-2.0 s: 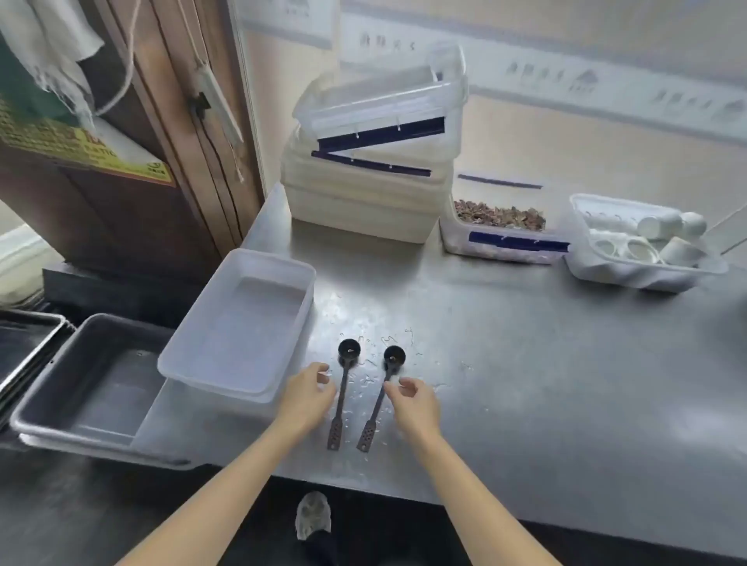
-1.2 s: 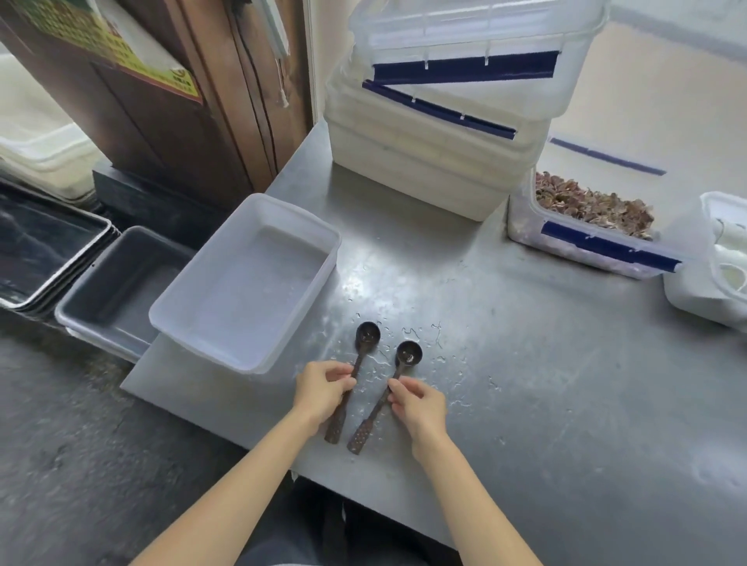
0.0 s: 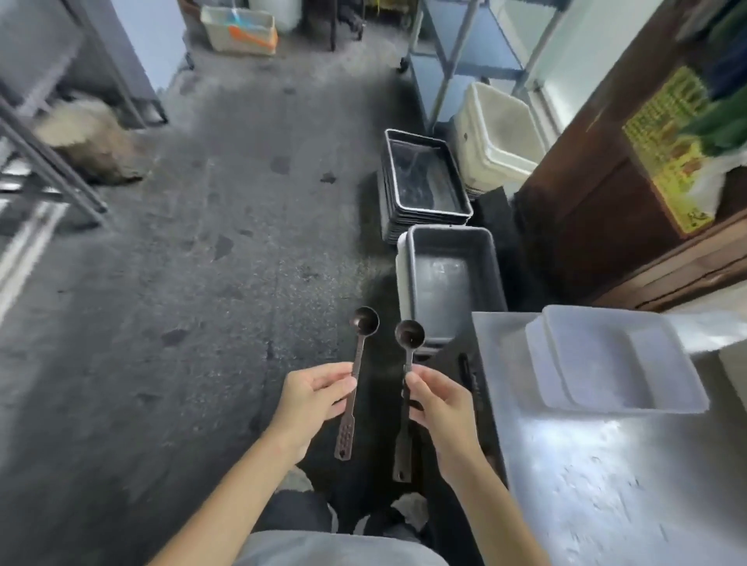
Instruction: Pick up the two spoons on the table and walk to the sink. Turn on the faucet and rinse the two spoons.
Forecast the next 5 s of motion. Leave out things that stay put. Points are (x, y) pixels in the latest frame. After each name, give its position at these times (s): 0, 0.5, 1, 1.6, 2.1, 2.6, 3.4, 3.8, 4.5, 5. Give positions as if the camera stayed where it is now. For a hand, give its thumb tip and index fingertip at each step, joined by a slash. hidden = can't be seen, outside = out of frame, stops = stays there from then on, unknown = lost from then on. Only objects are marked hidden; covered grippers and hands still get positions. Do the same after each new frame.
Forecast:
dark long-handled spoon: (355, 378) (84, 361) outside outside outside outside outside outside stops
dark long-handled spoon: (406, 397) (163, 337) outside outside outside outside outside outside stops
left hand: (354, 382)/(356, 365) (90, 363)/(81, 349) outside outside outside outside outside outside outside outside
right hand: (405, 371)/(398, 364) (143, 320)/(128, 321) outside outside outside outside outside outside outside outside

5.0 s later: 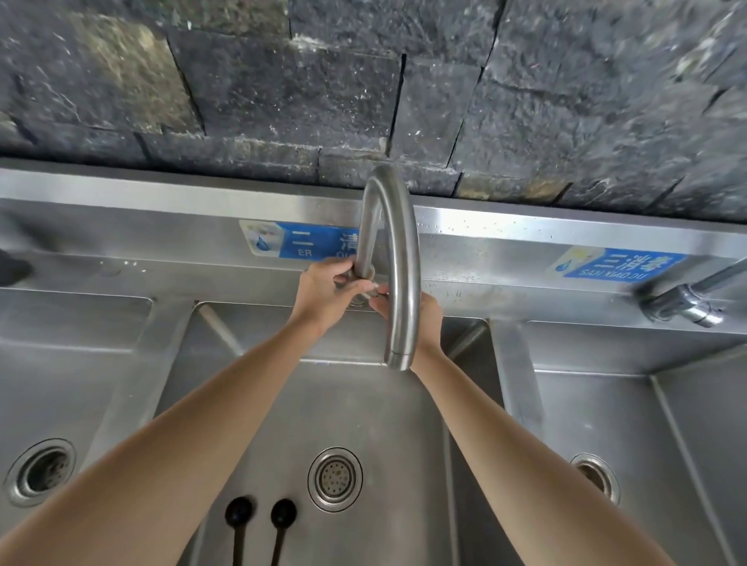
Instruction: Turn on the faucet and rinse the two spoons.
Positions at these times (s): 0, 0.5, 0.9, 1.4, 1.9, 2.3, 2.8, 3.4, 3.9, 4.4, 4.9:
dark long-handled spoon: (278, 549) (278, 549) (278, 549) (278, 549) (278, 549) (278, 549) (287, 556) (324, 499) (339, 459) (327, 460) (320, 450)
left hand: (369, 287)/(368, 277) (365, 287)/(367, 271) (367, 286)/(361, 269) (358, 335)/(331, 288) (296, 507)/(292, 484) outside outside/(277, 561) outside (287, 533)/(288, 519) (269, 527)/(272, 508) (256, 511)/(255, 495)
right hand: (371, 303)/(379, 299) (375, 306)/(382, 304) (373, 303)/(381, 299) (391, 352)/(396, 330) (340, 495)/(326, 496) (281, 554)/(282, 554) (285, 543)/(284, 546) (329, 491)/(326, 495) (353, 442)/(346, 455) (353, 437)/(356, 425) (374, 420)/(368, 413)

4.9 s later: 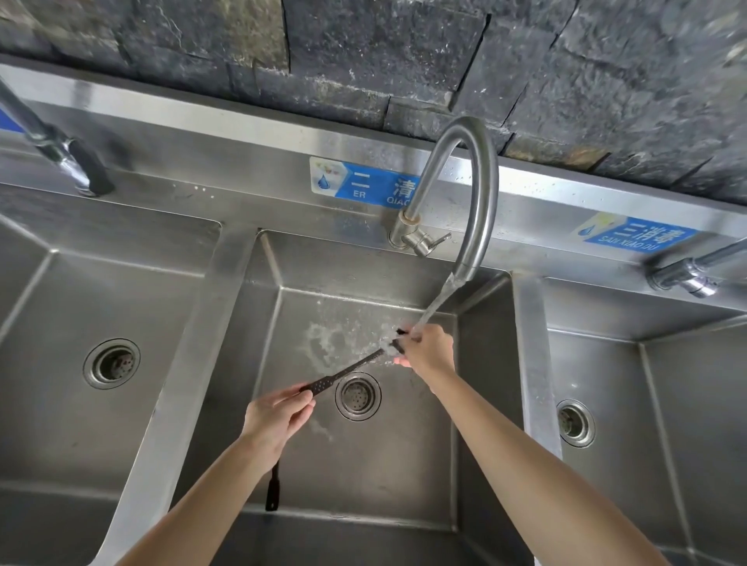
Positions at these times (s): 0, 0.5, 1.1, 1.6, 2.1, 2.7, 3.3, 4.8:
dark long-handled spoon: (356, 365) (357, 353) (428, 329) (476, 332) (444, 338) (389, 334) (355, 346) (399, 475)
left hand: (312, 398)/(310, 387) (310, 381)/(308, 370) (374, 348)/(370, 337) (416, 323)/(416, 326) (399, 331)/(400, 313) (337, 332)/(338, 311) (301, 356)/(301, 348) (357, 479)/(354, 471)
right hand: (406, 343)/(400, 338) (419, 334)/(404, 329) (486, 324)/(484, 306) (548, 328)/(546, 329) (489, 363)/(490, 348) (440, 351)/(438, 336) (398, 341)/(403, 335) (433, 482)/(436, 478)

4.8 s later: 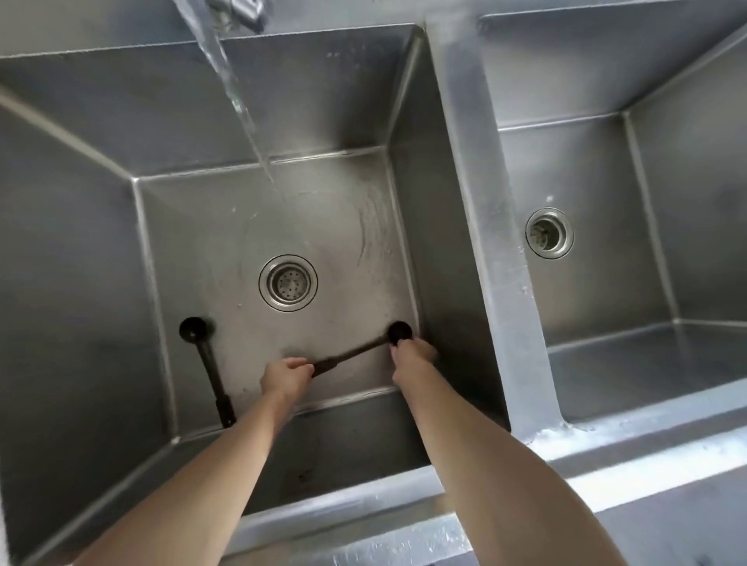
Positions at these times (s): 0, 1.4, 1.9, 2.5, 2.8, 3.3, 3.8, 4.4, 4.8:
dark long-handled spoon: (211, 371) (206, 370) (205, 358) (227, 274) (236, 251) (231, 241) (216, 239) (219, 208) (292, 161)
left hand: (311, 369)/(308, 362) (208, 377)/(207, 369) (206, 368)/(206, 362) (205, 340)/(209, 331) (199, 317)/(200, 300) (178, 301)/(180, 288) (167, 294)/(168, 283) (175, 256)/(176, 246) (237, 208)/(235, 204)
right hand: (397, 345)/(403, 339) (205, 352)/(220, 339) (204, 338)/(217, 321) (248, 239)/(277, 207) (277, 206)/(283, 192) (277, 203)/(291, 196) (287, 197)/(278, 198) (301, 167)/(281, 148) (377, 131)/(366, 99)

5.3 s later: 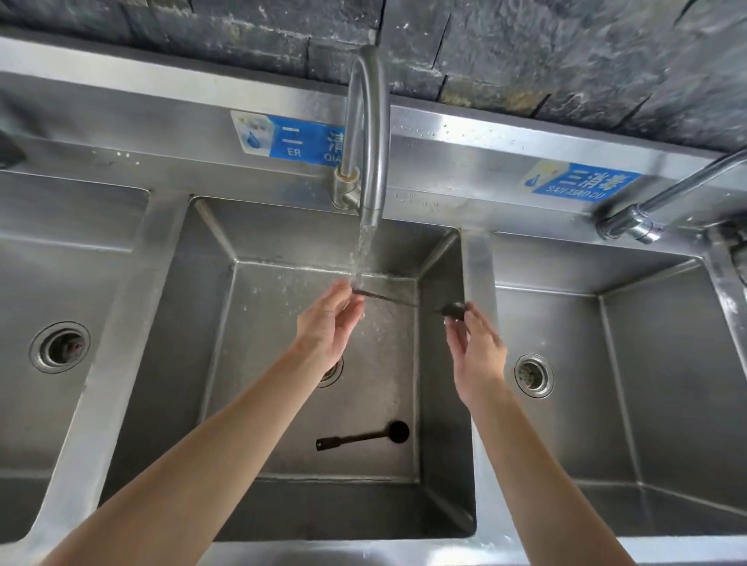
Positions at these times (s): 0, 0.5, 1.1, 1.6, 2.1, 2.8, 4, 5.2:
dark long-handled spoon: (406, 303) (360, 299) (291, 300) (291, 306) (302, 320) (322, 353) (328, 349) (322, 344)
dark long-handled spoon: (363, 436) (363, 436) (363, 436) (363, 436) (363, 436) (363, 436) (375, 379) (383, 352)
left hand: (354, 290)/(352, 285) (311, 294)/(311, 277) (237, 312)/(231, 288) (233, 319)/(232, 314) (247, 337)/(248, 330) (300, 393)/(306, 377) (313, 390)/(312, 380) (307, 389)/(310, 373)
right hand: (464, 317)/(463, 305) (408, 325)/(413, 303) (351, 318)/(354, 293) (347, 290)/(352, 281) (353, 306)/(355, 298) (373, 350)/(365, 353) (371, 373)/(371, 375) (377, 343)/(375, 340)

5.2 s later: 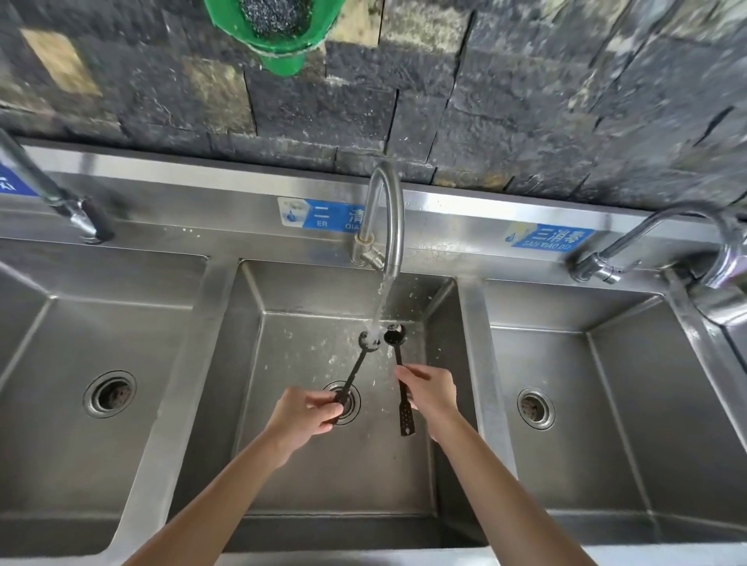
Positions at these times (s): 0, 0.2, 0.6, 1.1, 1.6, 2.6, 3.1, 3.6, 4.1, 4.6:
dark long-handled spoon: (353, 373) (342, 372) (341, 366) (343, 357) (324, 369) (560, 407) (502, 418) (487, 433) (489, 444) (489, 444)
dark long-handled spoon: (402, 379) (401, 380) (397, 372) (401, 368) (406, 398) (597, 447) (551, 442) (513, 448) stops
left hand: (342, 411)/(344, 398) (322, 400)/(328, 394) (291, 413)/(303, 403) (322, 392)/(326, 379) (304, 407)/(306, 394) (569, 453)/(565, 439) (516, 454)/(510, 443) (492, 470)/(485, 459) (494, 467)/(488, 460) (575, 397)/(570, 375)
right hand: (397, 371)/(394, 369) (397, 374)/(392, 380) (391, 371)/(394, 377) (396, 359)/(398, 356) (400, 389)/(399, 390) (593, 441)/(596, 440) (550, 442)/(548, 438) (515, 450)/(513, 447) (525, 443)/(524, 446) (582, 384)/(579, 376)

